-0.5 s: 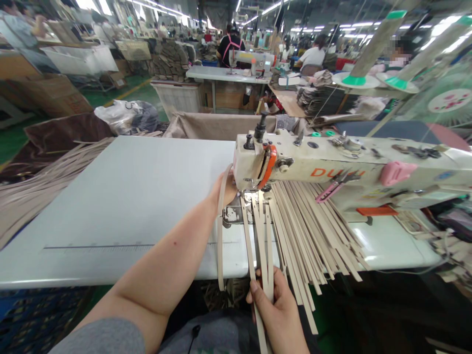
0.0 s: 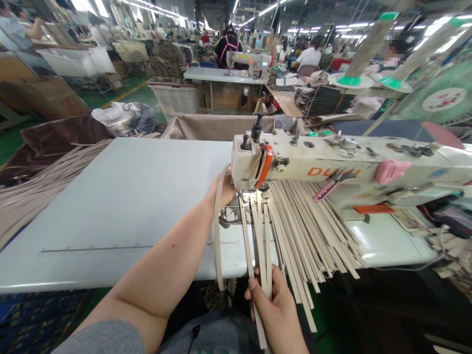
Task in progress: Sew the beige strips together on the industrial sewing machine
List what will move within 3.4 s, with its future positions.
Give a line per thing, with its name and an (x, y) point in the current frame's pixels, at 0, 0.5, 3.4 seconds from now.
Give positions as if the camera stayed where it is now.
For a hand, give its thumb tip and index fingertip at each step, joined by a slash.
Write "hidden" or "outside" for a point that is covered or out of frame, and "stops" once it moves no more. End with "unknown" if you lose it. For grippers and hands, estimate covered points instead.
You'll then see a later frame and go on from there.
left hand: (243, 180)/(243, 169) (238, 207)/(240, 180) (239, 182)/(242, 178)
right hand: (249, 271)/(253, 277) (254, 273)/(252, 277) (251, 280)/(250, 300)

